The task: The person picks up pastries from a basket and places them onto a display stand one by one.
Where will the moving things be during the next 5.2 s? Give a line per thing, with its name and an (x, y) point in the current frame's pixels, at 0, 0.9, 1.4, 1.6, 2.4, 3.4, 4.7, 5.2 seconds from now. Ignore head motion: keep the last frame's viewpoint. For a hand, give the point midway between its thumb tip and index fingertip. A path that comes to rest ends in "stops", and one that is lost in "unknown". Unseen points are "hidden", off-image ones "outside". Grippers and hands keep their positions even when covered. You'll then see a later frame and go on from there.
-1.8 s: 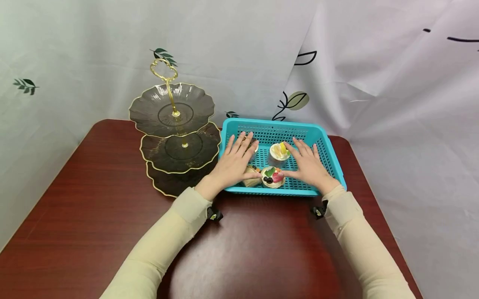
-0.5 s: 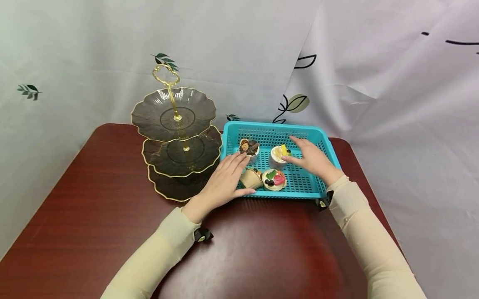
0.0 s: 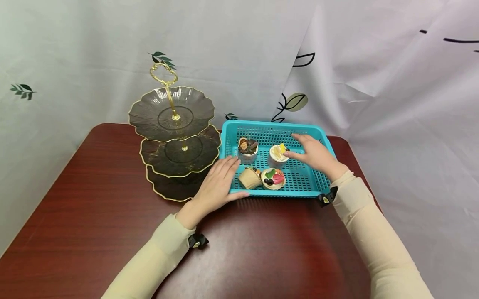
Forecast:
cream dessert cup with yellow fruit: (279, 156) (279, 156) (279, 156) (279, 156) (280, 158) (280, 157) (278, 139) (272, 123)
left hand: (241, 178) (229, 180) stops
right hand: (286, 144) (287, 137) (283, 140) (281, 145) (277, 155) (278, 156) (281, 134) (275, 118)

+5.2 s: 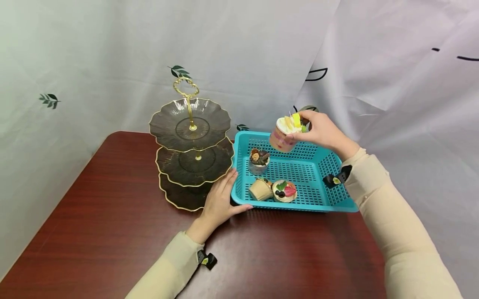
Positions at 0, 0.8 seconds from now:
cream dessert cup with yellow fruit: (287, 134) (267, 110)
right hand: (289, 128) (269, 101)

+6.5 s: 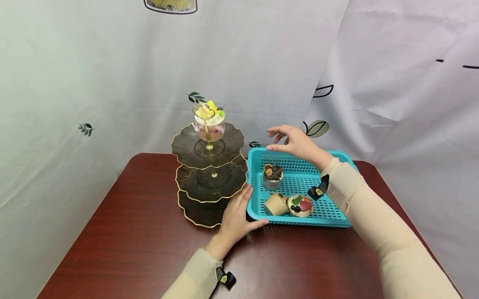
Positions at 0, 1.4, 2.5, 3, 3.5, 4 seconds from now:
right hand: (263, 140) (275, 158) (270, 172) stops

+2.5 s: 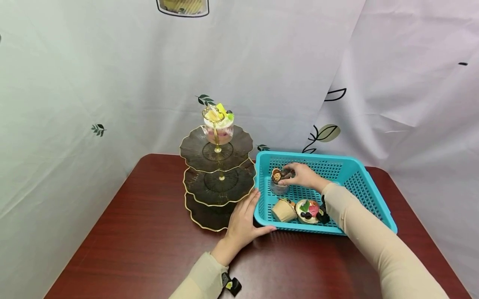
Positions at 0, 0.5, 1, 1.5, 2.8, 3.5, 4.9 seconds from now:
chocolate-topped dessert cup: (281, 181) (281, 180) (281, 180) (281, 180) (290, 171) (290, 164) (279, 148)
right hand: (278, 177) (279, 178) (278, 179) (279, 178) (290, 166) (291, 157) (283, 138)

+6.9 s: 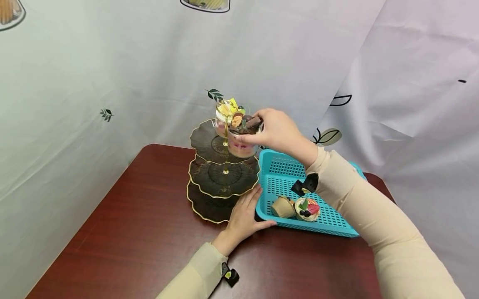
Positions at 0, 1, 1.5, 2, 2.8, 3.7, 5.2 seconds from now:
chocolate-topped dessert cup: (244, 137) (235, 141) stops
right hand: (239, 132) (230, 137) (235, 137) (238, 136) (261, 141) (279, 158) (303, 189)

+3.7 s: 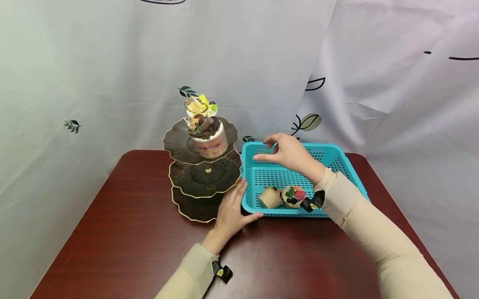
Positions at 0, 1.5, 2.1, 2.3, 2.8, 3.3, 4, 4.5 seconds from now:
berry-topped cupcake: (293, 197) (293, 197) (293, 197) (294, 195) (294, 195) (294, 194) (295, 194) (297, 187)
right hand: (256, 151) (285, 179) (289, 189) (290, 192) (291, 197) (291, 197) (292, 195) (295, 190)

